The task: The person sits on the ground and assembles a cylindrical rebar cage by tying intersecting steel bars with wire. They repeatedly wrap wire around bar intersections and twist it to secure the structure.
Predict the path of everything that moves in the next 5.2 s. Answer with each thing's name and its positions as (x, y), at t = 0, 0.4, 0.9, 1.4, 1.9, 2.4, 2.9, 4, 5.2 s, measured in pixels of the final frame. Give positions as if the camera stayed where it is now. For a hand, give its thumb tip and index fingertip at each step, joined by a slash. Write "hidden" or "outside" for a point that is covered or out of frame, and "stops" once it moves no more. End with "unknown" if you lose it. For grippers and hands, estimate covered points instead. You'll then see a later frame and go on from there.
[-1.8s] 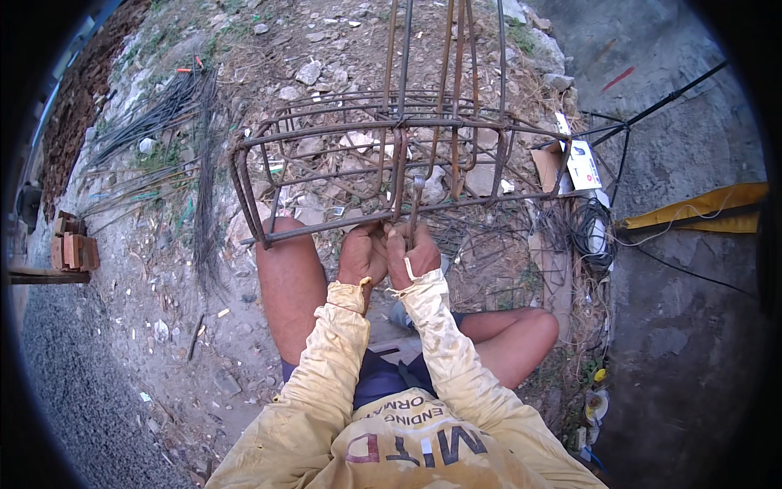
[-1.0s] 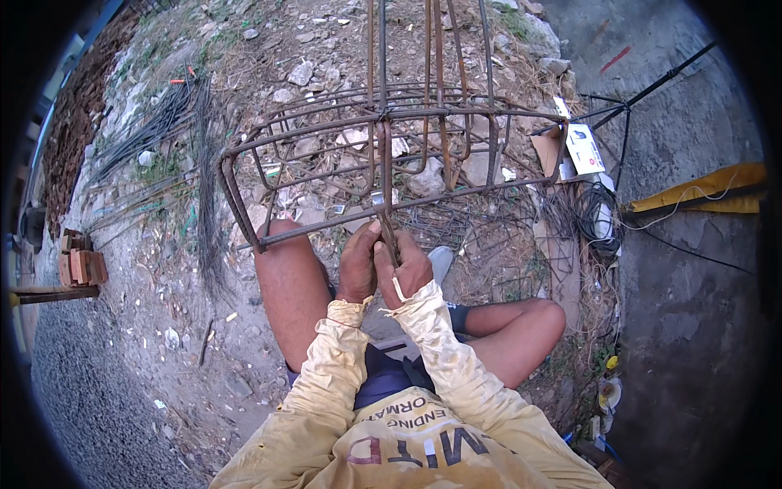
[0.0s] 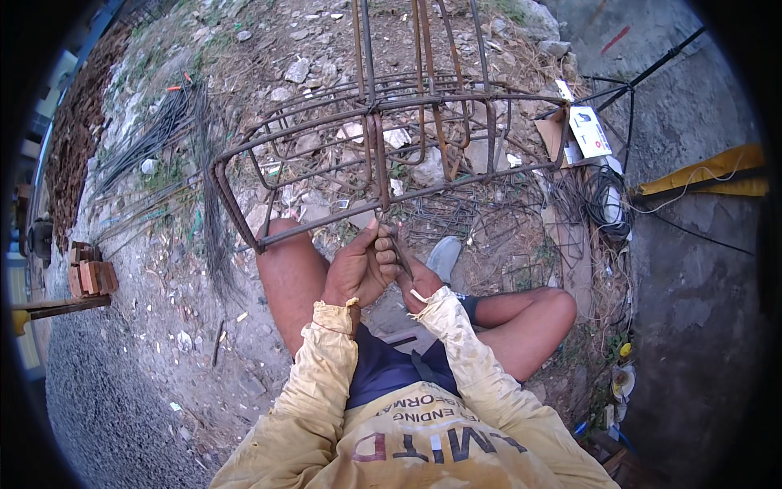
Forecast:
rusty rebar cage: (384, 125) (384, 125) (384, 125) (399, 117) (409, 72) (398, 53) (394, 52) (390, 53) (388, 45)
long steel pincers: (401, 254) (393, 252) (391, 291) (384, 248) (387, 199) (377, 188) (382, 179) (369, 184) (379, 175)
left hand: (371, 221)/(384, 231) (371, 224)/(381, 233) (388, 242)/(393, 260) (403, 171)/(376, 196) (401, 108)/(375, 150) (385, 81)/(347, 118) (384, 81)/(352, 113) (388, 78)/(359, 113) (378, 79)/(354, 105)
right hand: (399, 266)/(397, 233) (398, 239)/(379, 227) (370, 271)/(368, 250) (376, 270)/(396, 245) (400, 214)/(391, 223) (369, 214)/(377, 212) (398, 201)/(389, 209) (371, 197)/(364, 205) (400, 192)/(388, 208)

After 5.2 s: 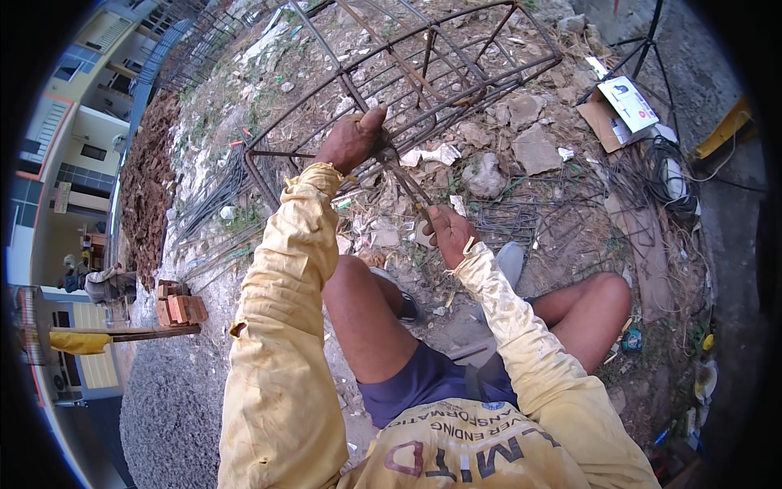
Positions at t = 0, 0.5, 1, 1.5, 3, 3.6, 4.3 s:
long steel pincers: (414, 196) (407, 213) (400, 219) (399, 219) (402, 222) (396, 233) (406, 224)
right hand: (433, 208)/(430, 224) (414, 219)/(412, 247) (407, 232)/(386, 245) (424, 220)/(384, 245) (397, 244)/(398, 255) (416, 235)/(379, 261) (418, 224)/(403, 250)

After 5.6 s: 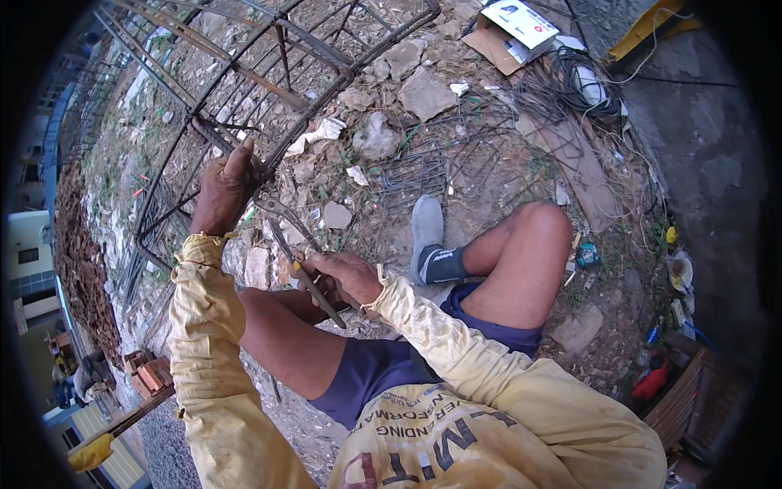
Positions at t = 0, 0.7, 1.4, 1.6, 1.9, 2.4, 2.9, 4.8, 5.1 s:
rusty rebar cage: (250, 92) (271, 113) (268, 120) (269, 114) (268, 121) stops
long steel pincers: (299, 257) (456, 200) (443, 186) (448, 178) (454, 178) (441, 178) (461, 155) (744, 173) (641, 167)
short piece of tie wire: hidden hidden hidden hidden hidden hidden hidden (489, 146) (443, 148)
left hand: (247, 141)/(254, 173) (281, 173)/(287, 202) (282, 176)/(291, 198) (295, 199)/(292, 196) (305, 220)/(288, 225) (281, 243)/(258, 226) (387, 207)/(374, 196) (479, 157)/(477, 146) (436, 158)/(433, 159)
right hand: (310, 254)/(300, 273) (436, 205)/(439, 208) (435, 192)/(436, 184) (438, 186)/(440, 176) (447, 185)/(455, 178) (433, 186)/(441, 173) (447, 167)/(447, 148) (677, 152)/(704, 157) (594, 191)/(611, 183)

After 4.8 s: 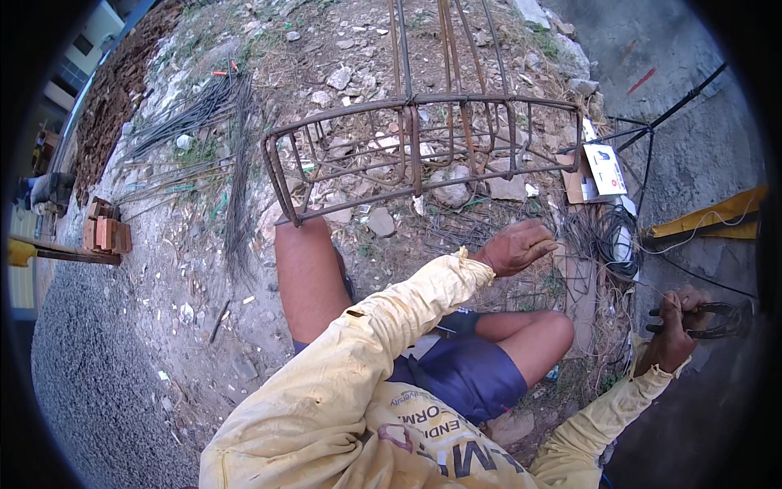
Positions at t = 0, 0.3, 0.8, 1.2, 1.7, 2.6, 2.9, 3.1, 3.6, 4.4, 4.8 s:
long steel pincers: (703, 319) (642, 300) (655, 329) (691, 360) (726, 340) (688, 268) (570, 249) (526, 257) (491, 265) (430, 263) (404, 235)
short piece of tie wire: (561, 244) (531, 228) (534, 203) (493, 273) (468, 264) (540, 270) (396, 137) (358, 130) hidden hidden (376, 223)
left hand: (553, 247)/(552, 240) (524, 231)/(518, 230) (526, 204)/(513, 204) (485, 291)/(481, 284) (440, 293)/(440, 283) (532, 276)/(527, 280) (391, 143)/(421, 163) (355, 136)/(387, 149) (282, 161)/(299, 176) (353, 206)/(373, 224) (373, 228)/(366, 221)
right hand: (667, 296)/(682, 306) (610, 301)/(619, 304) (640, 315)/(637, 316) (717, 348)/(707, 362) unknown

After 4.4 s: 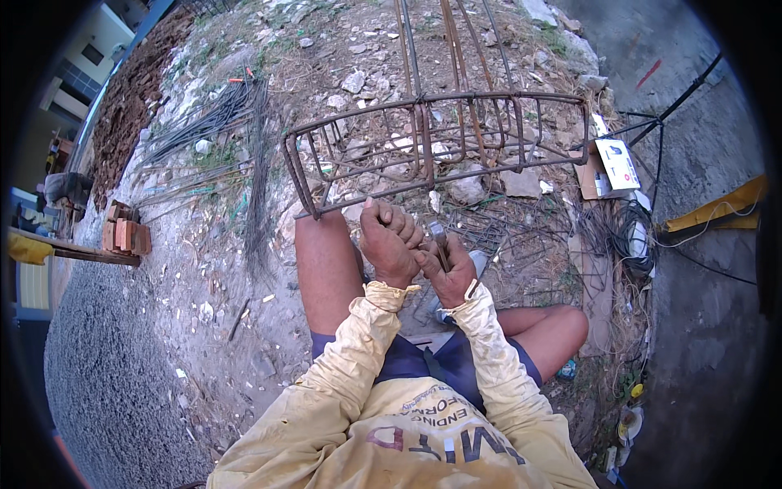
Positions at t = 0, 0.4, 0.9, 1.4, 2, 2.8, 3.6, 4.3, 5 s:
rusty rebar cage: (434, 120) (434, 120) (434, 120) (434, 120) (434, 120) (434, 120) (444, 129) (449, 108) (444, 82)
long steel pincers: (444, 254) (418, 229) (414, 213) (410, 208) (410, 221) (405, 226) (435, 218) (449, 221) (448, 197)
short piece of tie wire: hidden (391, 218) (386, 191) (385, 195) (387, 199) (391, 205) (399, 211) (413, 201) (415, 156)
left hand: (367, 199)/(387, 216) (387, 222)/(382, 216) (386, 166)/(366, 178) (382, 189)/(378, 182) (372, 201)/(383, 193) (393, 194)/(381, 201) (400, 203)/(387, 210) (414, 182)/(406, 197) (421, 144)/(399, 164)
right hand: (417, 259)/(428, 251) (402, 237)/(406, 234) (393, 210)/(392, 206) (387, 205)/(387, 207) (389, 207)/(386, 209) (382, 234)/(392, 225) (417, 215)/(425, 217) (438, 206)/(426, 212) (450, 217)/(442, 179)

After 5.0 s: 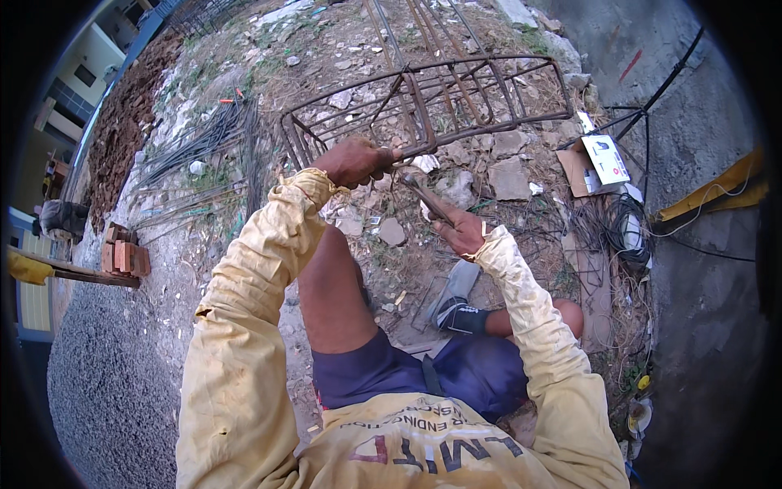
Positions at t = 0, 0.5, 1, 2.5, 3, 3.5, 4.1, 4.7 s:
rusty rebar cage: (422, 92) (403, 78) (401, 76) (391, 62) stops
long steel pincers: (434, 204) (434, 165) (412, 183) (384, 159) (399, 143) (392, 147) (384, 165) (403, 143)
short piece of tie wire: (398, 166) (381, 142) (372, 131) (355, 105) (350, 96) stops
left hand: (403, 154)/(383, 175) (397, 128)/(369, 153) (384, 111)/(359, 137) (365, 90)/(350, 110) (350, 83)/(344, 106) (351, 90)/(350, 104) (349, 95)/(346, 109) (346, 97)/(343, 112)
right hand: (437, 224)/(426, 187) (436, 175)/(411, 146) (386, 196)/(404, 188) (401, 149)/(377, 189) (404, 173)/(427, 133) (407, 163)/(403, 175) (406, 163)/(382, 194) (411, 170)/(438, 132)

